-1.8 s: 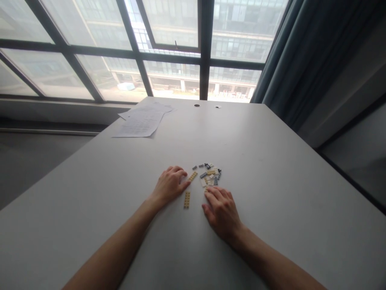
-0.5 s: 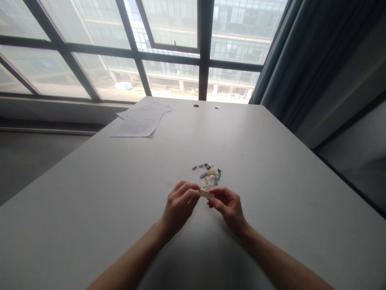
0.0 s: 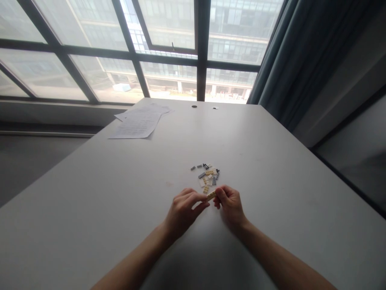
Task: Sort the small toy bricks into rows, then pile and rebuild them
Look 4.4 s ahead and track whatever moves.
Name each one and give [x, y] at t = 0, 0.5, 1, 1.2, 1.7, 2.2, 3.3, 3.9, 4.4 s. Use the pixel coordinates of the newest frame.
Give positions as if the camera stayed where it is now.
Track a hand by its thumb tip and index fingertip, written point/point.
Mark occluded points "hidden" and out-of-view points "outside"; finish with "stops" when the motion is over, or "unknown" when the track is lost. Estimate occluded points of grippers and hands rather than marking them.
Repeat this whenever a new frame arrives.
long tan plate: [210, 197] [209, 199] [209, 199] [210, 200] [192, 191] [179, 199] stops
left hand: [208, 203]/[207, 201] [207, 206]/[213, 190] [211, 209]/[210, 194] [211, 210]/[212, 193] [194, 199]/[191, 182] [179, 209]/[182, 191] [184, 208]/[186, 194] [185, 210]/[185, 189] [183, 205]/[183, 191]
right hand: [218, 187]/[216, 197] [207, 201]/[209, 204] [206, 207]/[208, 207] [206, 208]/[210, 209] [202, 209]/[200, 207] [191, 218]/[185, 206] [189, 218]/[183, 207] [194, 213]/[189, 200] [210, 194]/[210, 188]

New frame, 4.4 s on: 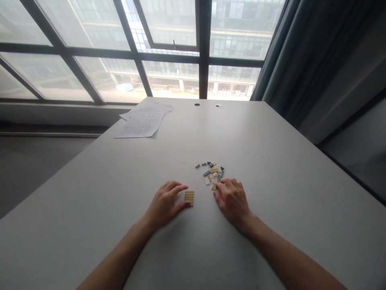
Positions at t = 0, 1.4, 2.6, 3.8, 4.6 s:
small tan plate: [214, 188] [214, 188] [214, 188] [220, 194] [203, 198]
left hand: [189, 202]/[188, 189] [188, 201]/[188, 193] [202, 198]/[205, 192] [207, 214]/[212, 205] [197, 198]/[200, 197]
right hand: [216, 192]/[215, 186] [209, 176]/[206, 172] [208, 192]/[203, 197] [222, 196]/[219, 193] [205, 200]/[204, 196]

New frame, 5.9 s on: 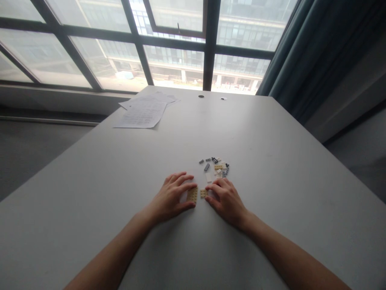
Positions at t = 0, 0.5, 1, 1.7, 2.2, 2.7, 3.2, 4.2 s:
tan brick: [218, 168] [218, 168] [218, 168] [218, 168] [218, 168] [218, 168] [217, 167] [217, 195]
left hand: [193, 203]/[197, 186] [191, 206]/[193, 184] [190, 202]/[192, 187] [193, 206]/[197, 186] [199, 213]/[204, 194] [196, 203]/[199, 185] [192, 195]/[195, 184] [211, 199]/[214, 196]
right hand: [207, 197]/[206, 190] [204, 200]/[202, 191] [201, 204]/[198, 197] [209, 194]/[206, 189] [208, 195]/[205, 191] [217, 185]/[213, 180] [218, 166]/[216, 167] [221, 190]/[213, 193]

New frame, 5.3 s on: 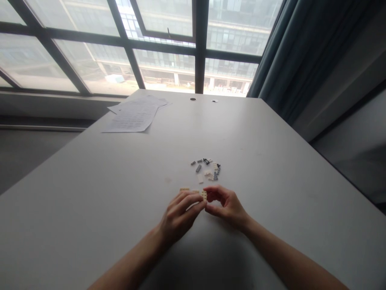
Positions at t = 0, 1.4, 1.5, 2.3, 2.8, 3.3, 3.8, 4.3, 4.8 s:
tan brick: [203, 196] [207, 197] [207, 197] [193, 211] [196, 210] stops
long gray brick: [198, 168] [198, 168] [198, 168] [198, 168] [198, 168] [198, 168] [200, 169] [210, 188] [208, 194]
left hand: [200, 208]/[208, 206] [193, 200]/[204, 196] [195, 201]/[206, 197] [183, 188]/[188, 188] [179, 187]/[184, 188] [191, 179]/[192, 173] [198, 170]/[198, 171] [204, 195]/[206, 197] [205, 195]/[208, 194]
right hand: [205, 208]/[205, 191] [208, 203]/[206, 191] [208, 202]/[207, 192] [193, 219]/[194, 205] [197, 214]/[195, 208] [211, 194]/[208, 189] [214, 189]/[212, 185] [214, 189]/[211, 185] [209, 201]/[209, 193]

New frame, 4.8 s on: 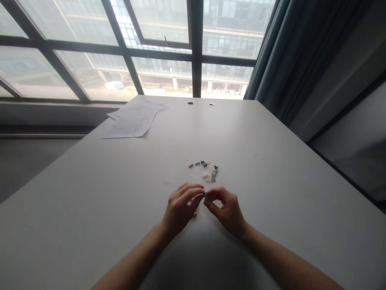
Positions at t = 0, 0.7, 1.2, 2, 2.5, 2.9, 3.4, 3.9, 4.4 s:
tan brick: [195, 213] [195, 209] [207, 196] stops
long gray brick: [204, 196] [214, 183] [215, 190] [213, 192] [209, 195] [209, 195] [212, 195] [212, 197] [209, 195]
left hand: [202, 196]/[205, 195] [191, 213]/[195, 210] [204, 204]/[208, 200] stops
right hand: [206, 203]/[206, 195] [214, 188]/[211, 177] [210, 198]/[215, 188] [216, 198]/[211, 191] [208, 201]/[205, 191] [211, 201]/[207, 191] [212, 201]/[207, 189] [219, 194]/[210, 190] [210, 201]/[206, 191]

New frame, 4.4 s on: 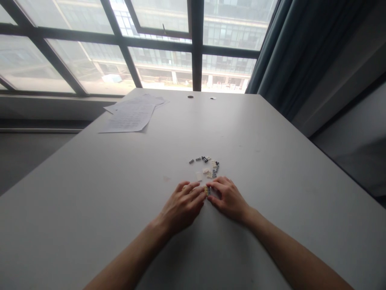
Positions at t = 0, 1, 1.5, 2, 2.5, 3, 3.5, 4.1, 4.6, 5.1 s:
small gray brick: [191, 161] [191, 161] [193, 162] [208, 188] [211, 190] [209, 190] [221, 185] [220, 191] [216, 203] [215, 205]
small gray brick: [198, 159] [198, 159] [198, 159] [198, 159] [198, 159] [198, 159] [198, 158] [199, 177] [209, 205] [208, 205]
left hand: [202, 201]/[209, 195] [186, 169]/[186, 164] [196, 165]/[196, 165] [206, 189]/[204, 188] [208, 190]/[210, 190] [206, 191]/[208, 190] [200, 159]/[201, 156] [199, 176]/[201, 174] [206, 212]/[212, 210] [204, 210]/[207, 210]
right hand: [210, 197]/[206, 187] [218, 183]/[216, 178] [219, 181]/[217, 178] [210, 194]/[209, 194] [215, 189]/[212, 192] [211, 195]/[210, 190] [223, 188]/[218, 182] [224, 194]/[217, 188] [217, 208]/[212, 203] [216, 209]/[213, 203]

